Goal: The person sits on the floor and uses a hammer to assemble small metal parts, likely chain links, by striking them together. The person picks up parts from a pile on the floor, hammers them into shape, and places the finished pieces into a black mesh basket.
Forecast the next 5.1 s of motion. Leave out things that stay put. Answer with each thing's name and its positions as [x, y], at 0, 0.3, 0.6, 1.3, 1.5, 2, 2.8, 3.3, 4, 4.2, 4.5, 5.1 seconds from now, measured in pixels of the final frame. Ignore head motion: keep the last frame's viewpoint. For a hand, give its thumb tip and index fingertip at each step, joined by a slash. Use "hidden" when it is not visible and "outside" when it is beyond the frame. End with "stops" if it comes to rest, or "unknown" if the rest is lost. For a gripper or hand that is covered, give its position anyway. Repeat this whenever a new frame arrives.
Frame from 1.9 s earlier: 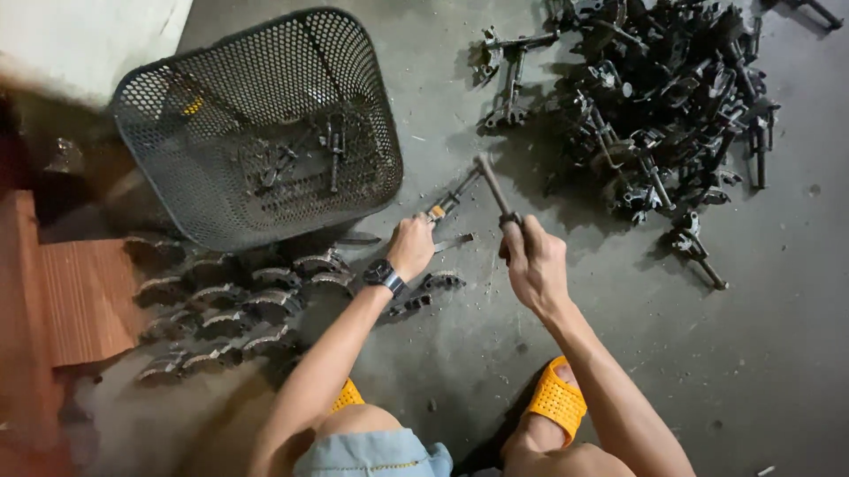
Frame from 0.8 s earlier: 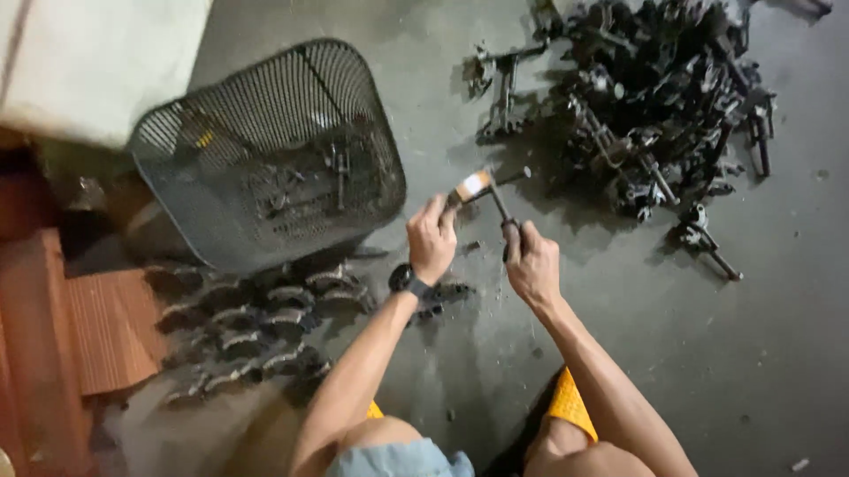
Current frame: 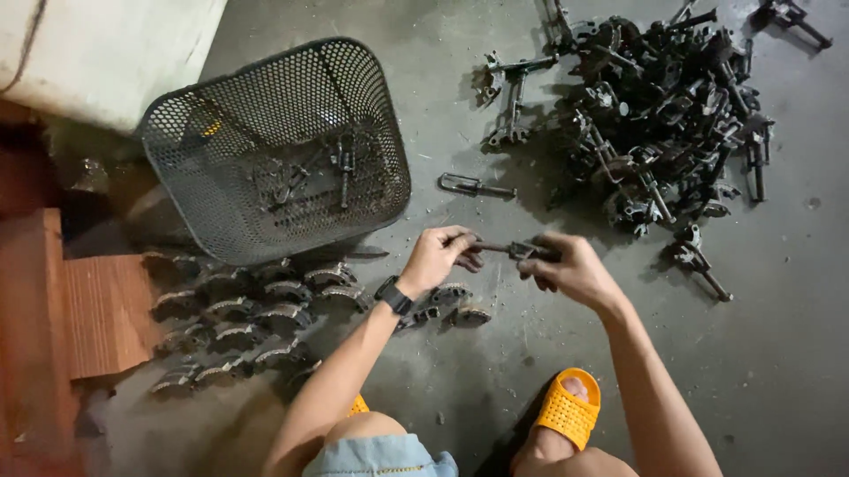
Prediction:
steel bolt with U-shaped loop (striking tool): [517, 250] [514, 248] [509, 245] [517, 243] [523, 254] [379, 205] [509, 190] [467, 189] [555, 180] [579, 178] [616, 174] [531, 249]
thin dark metal strip: hidden hidden hidden [466, 254] [466, 264] [287, 224] [98, 214] hidden hidden hidden hidden hidden
left hand: [471, 239]/[480, 237] [469, 245]/[476, 248] [471, 251]/[478, 254] [462, 268]/[461, 257] [461, 265]/[460, 258] [333, 243]/[343, 209] [107, 200]/[77, 208] [215, 220]/[215, 201] [484, 247]/[482, 235] [489, 260]/[489, 252] [482, 265]/[483, 258] [455, 241]/[490, 259]
right hand: [521, 263]/[523, 265] [527, 257]/[523, 250] [517, 252]/[511, 252] [514, 235]/[509, 229] [519, 240]/[514, 237] [380, 219]/[375, 166] [496, 180]/[502, 161] [458, 218]/[463, 198] [588, 172]/[613, 155] [584, 174]/[627, 147] [609, 179]/[630, 176] [513, 267]/[510, 264]

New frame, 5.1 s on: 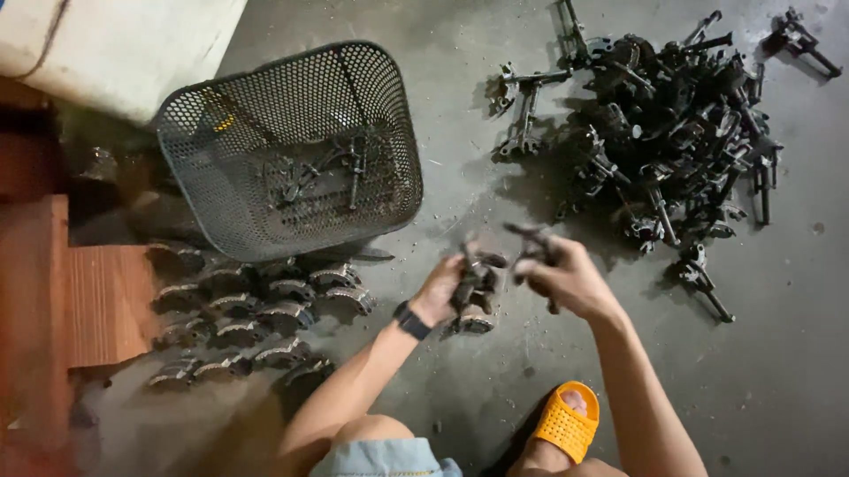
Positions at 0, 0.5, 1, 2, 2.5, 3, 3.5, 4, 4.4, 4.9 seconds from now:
steel bolt with U-shaped loop (striking tool): [539, 252] [558, 258] [528, 242] [517, 258] [543, 243] [567, 265] [536, 274] [518, 235] [519, 238] [557, 271]
steel bolt with U-shaped loop: [475, 254] [473, 247] [473, 240] [479, 255] [482, 240] [514, 238] [511, 211] [525, 220] stops
curved metal clamp jaw: [471, 285] [447, 294] [442, 265] [450, 247] [448, 238] [471, 261] [476, 238] [478, 238] [493, 239] [465, 260]
left hand: [466, 242]/[499, 261] [431, 264]/[456, 274] [457, 272]/[449, 241] [469, 244]/[454, 255] [461, 242]/[445, 258] [474, 246]/[471, 263] [473, 238]/[470, 258] [477, 246]/[477, 249] [479, 246]/[482, 244] [449, 269]/[448, 257]
right hand: [521, 267]/[518, 265] [542, 240]/[540, 234] [505, 233]/[512, 239] [511, 266]/[495, 250] [538, 234]/[536, 232] [555, 284]/[550, 285] [519, 260]/[529, 263] [517, 249]/[534, 255] [513, 249]/[528, 259] [556, 274]/[566, 264]

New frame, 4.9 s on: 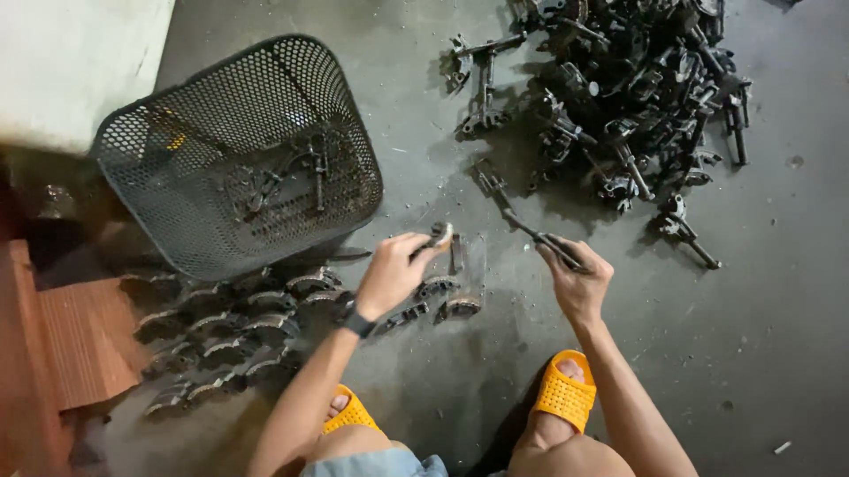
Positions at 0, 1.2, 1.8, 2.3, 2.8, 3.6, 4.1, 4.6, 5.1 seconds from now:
steel bolt with U-shaped loop (striking tool): [544, 241] [531, 219] [584, 115] [553, 141] [534, 218] [488, 217] [474, 226] [495, 207] [541, 217]
steel bolt with U-shaped loop: [496, 189] [496, 174] [262, 175] stops
curved metal clamp jaw: [436, 238] [429, 365] stops
steel bolt with U-shaped loop: hidden hidden [567, 105] [538, 126] [421, 193] [444, 207] [430, 225] [455, 220] [486, 205]
curved metal clamp jaw: hidden hidden [553, 94] [519, 125] [365, 239] [392, 229] [390, 230] [423, 212] [436, 212]
left hand: [432, 249]/[430, 238] [407, 228]/[406, 229] [304, 203]/[296, 189] [451, 229]/[468, 224] [363, 200]/[402, 202] [418, 227]/[397, 212] [410, 222]/[388, 220] [433, 204]/[430, 220] [455, 224]/[450, 210]
right hand: [543, 245]/[553, 234] [510, 210]/[508, 219] [573, 113]/[589, 112] [534, 142]/[546, 122] [510, 200]/[508, 190] [473, 211]/[479, 216] [481, 228]/[455, 196] [471, 225]/[487, 209] [543, 226]/[533, 230]

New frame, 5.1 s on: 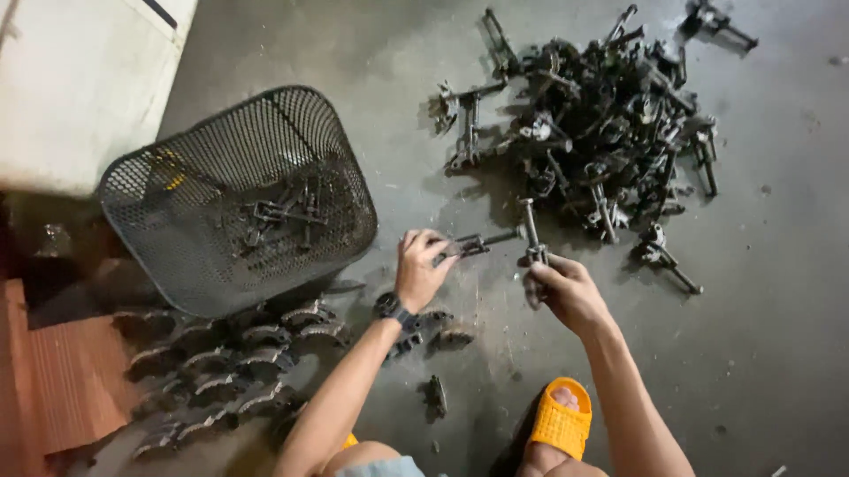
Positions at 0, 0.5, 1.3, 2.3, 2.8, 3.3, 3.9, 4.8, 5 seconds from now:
steel bolt with U-shaped loop (striking tool): [535, 252] [549, 241] [493, 253] [523, 230] [556, 211] [494, 250] [460, 245] [526, 250] [480, 296]
steel bolt with U-shaped loop: [483, 242] [467, 231] [460, 250] [294, 214] stops
curved metal clamp jaw: [436, 249] [436, 225] [325, 242] [433, 372] stops
steel bolt with U-shaped loop: hidden hidden hidden hidden [561, 185] [471, 247] [402, 243] [442, 264] [446, 296]
curved metal clamp jaw: hidden hidden hidden hidden hidden [464, 265] [388, 284] [417, 268] [428, 285]
left hand: [455, 260]/[450, 247] [453, 224]/[454, 219] [336, 242]/[329, 233] [426, 300]/[420, 284] [448, 286]/[443, 276] [493, 288]/[475, 224] [393, 290]/[392, 279] [422, 258]/[418, 270] [435, 281]/[426, 281]
right hand: [537, 260]/[528, 264] [547, 254]/[551, 241] [493, 258]/[492, 249] [504, 230]/[513, 223] [538, 207]/[563, 198] [476, 258]/[482, 243] [442, 236]/[451, 239] [518, 255]/[510, 241] [474, 307]/[466, 293]

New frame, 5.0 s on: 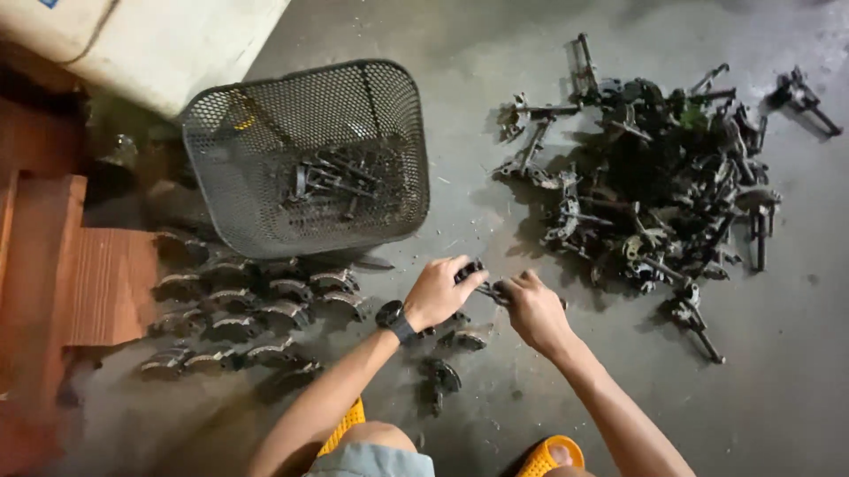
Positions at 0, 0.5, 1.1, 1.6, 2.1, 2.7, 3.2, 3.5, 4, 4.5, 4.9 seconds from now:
steel bolt with U-shaped loop (striking tool): [517, 294] [556, 275] [535, 241] [535, 256] [613, 266] [595, 220] [581, 230] [555, 222] [562, 256] [537, 244] [574, 228]
steel bolt with U-shaped loop: [491, 290] [488, 242] [524, 221] [528, 227] [534, 209] [514, 222] [400, 133] [330, 151] stops
curved metal clamp jaw: [468, 273] [455, 231] [486, 235] [485, 250] [484, 297] [475, 349] stops
steel bolt with U-shaped loop: hidden hidden hidden hidden hidden hidden [566, 201] [552, 186] [486, 209] [489, 228] [518, 231]
curved metal clamp jaw: hidden hidden hidden hidden hidden hidden [552, 194] [529, 189] [435, 221] [442, 237] [467, 228]
left hand: [483, 273]/[471, 270] [466, 251]/[457, 251] [497, 240]/[484, 251] [491, 242]/[489, 260] [481, 313]/[480, 308] [492, 244]/[489, 236] [378, 166]/[365, 144] [485, 210]/[456, 158] [447, 217]/[447, 219] [461, 245]/[444, 226] [473, 219]/[476, 230]
right hand: [508, 303]/[504, 288] [580, 261]/[565, 270] [533, 251]/[545, 262] [534, 269]/[548, 278] [628, 237]/[625, 231] [576, 202]/[583, 211] [561, 212]/[558, 221] [532, 211]/[525, 213] [545, 232]/[542, 232] [526, 235]/[525, 240] [558, 236]/[563, 227]

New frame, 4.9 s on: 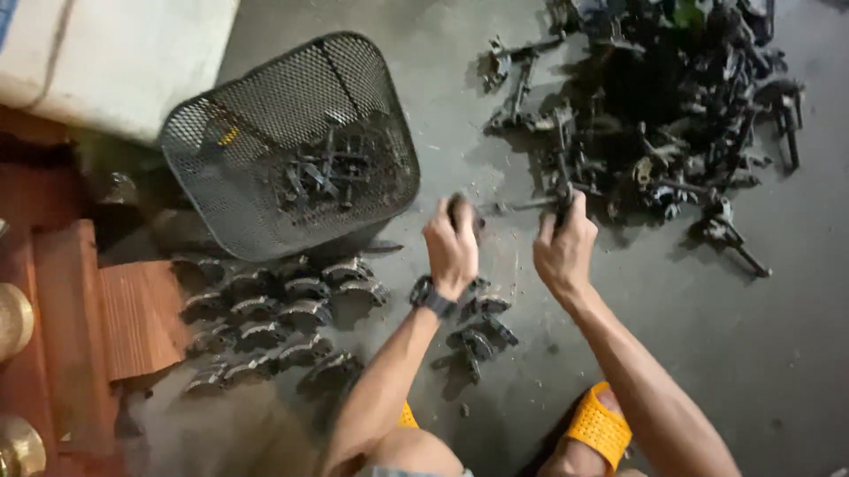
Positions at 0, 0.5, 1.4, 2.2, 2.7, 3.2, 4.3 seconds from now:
steel bolt with U-shaped loop (striking tool): [565, 196] [540, 234] [545, 224] [529, 235] [503, 218] [514, 241] [558, 191]
steel bolt with U-shaped loop: [511, 207] [496, 231] [484, 189] [509, 188] [492, 185] [498, 184] [517, 186]
curved metal clamp jaw: [460, 212] [465, 216] [459, 218] [471, 206] [462, 216] [442, 213] [491, 339]
left hand: [463, 202]/[470, 213] [484, 211]/[471, 219] [463, 209]/[459, 234] [476, 213]/[467, 223] [465, 213]/[461, 234] [465, 215]/[460, 227] [485, 205]/[490, 186]
right hand: [551, 206]/[555, 196] [528, 240]/[519, 226] [536, 238]/[536, 247] [513, 223]/[528, 229] [505, 234]/[522, 238] [504, 226]/[503, 225] [547, 192]/[546, 188]

